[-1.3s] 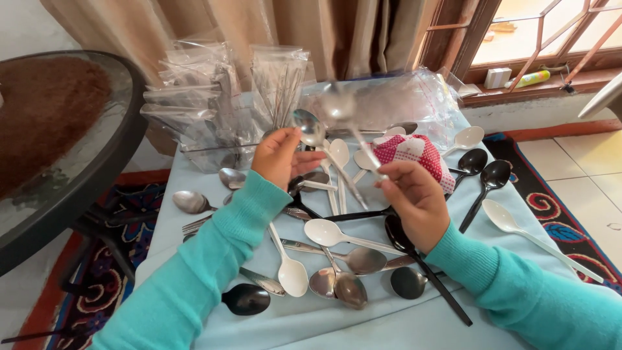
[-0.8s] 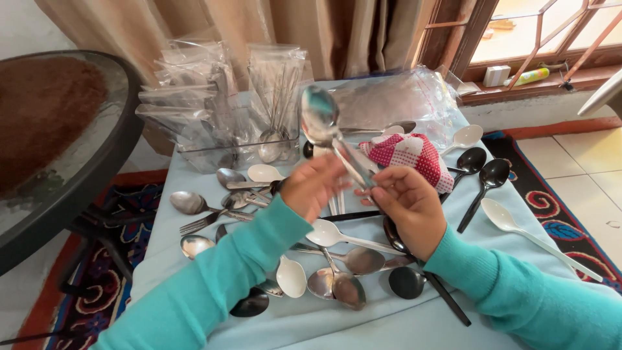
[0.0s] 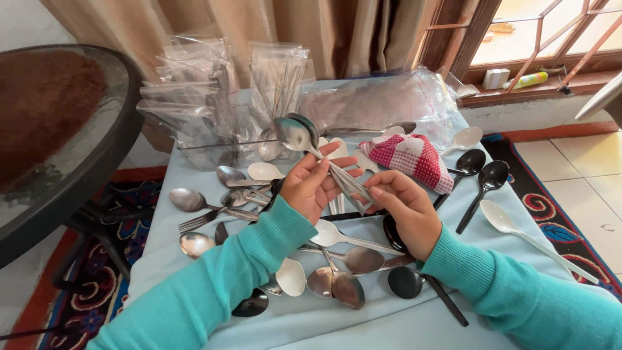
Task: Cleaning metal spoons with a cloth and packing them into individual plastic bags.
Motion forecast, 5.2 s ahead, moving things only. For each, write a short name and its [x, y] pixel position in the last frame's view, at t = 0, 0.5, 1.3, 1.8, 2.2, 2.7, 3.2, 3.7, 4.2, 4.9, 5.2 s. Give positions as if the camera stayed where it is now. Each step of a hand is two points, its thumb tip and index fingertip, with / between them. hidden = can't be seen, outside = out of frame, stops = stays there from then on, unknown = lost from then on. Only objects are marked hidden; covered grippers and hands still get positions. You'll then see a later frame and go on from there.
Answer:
pair of metal spoons: [323, 158] [337, 157] [346, 210] [368, 199] [368, 196] [374, 200] [373, 194] [369, 191] stops
pink and white checkered cloth: [408, 158] [390, 159] [364, 175] [384, 169] [390, 163] [399, 152] [402, 153] [392, 156] [387, 160] [394, 156] [385, 159]
left hand: [326, 161]/[336, 143] [334, 164]/[345, 148] [333, 176]/[348, 225] [377, 219]/[383, 203] [361, 212]/[378, 203] [358, 212]/[376, 205] [356, 202]/[371, 195] stops
right hand: [374, 188]/[367, 184] [390, 181]/[392, 143] [363, 201]/[363, 158] [374, 174]/[387, 148] [373, 176]/[380, 152] [388, 164]/[392, 153] [392, 167]/[408, 146] [382, 176]/[401, 145] [376, 183]/[397, 147] [379, 173]/[395, 148] [372, 183]/[389, 152]

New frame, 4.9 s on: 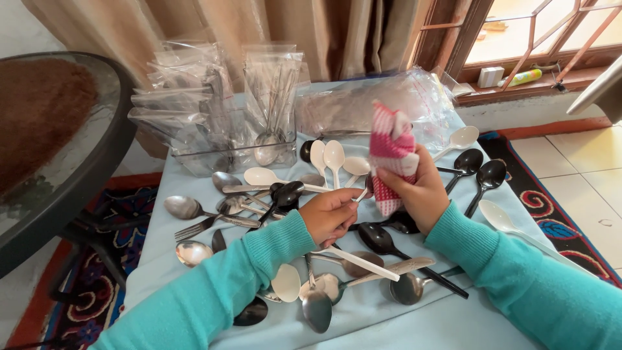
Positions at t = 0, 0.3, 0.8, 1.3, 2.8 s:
right hand: [376, 173]/[392, 148] [370, 183]/[387, 152] [383, 170]/[401, 145] [384, 160]/[388, 149] [372, 178]/[385, 155]

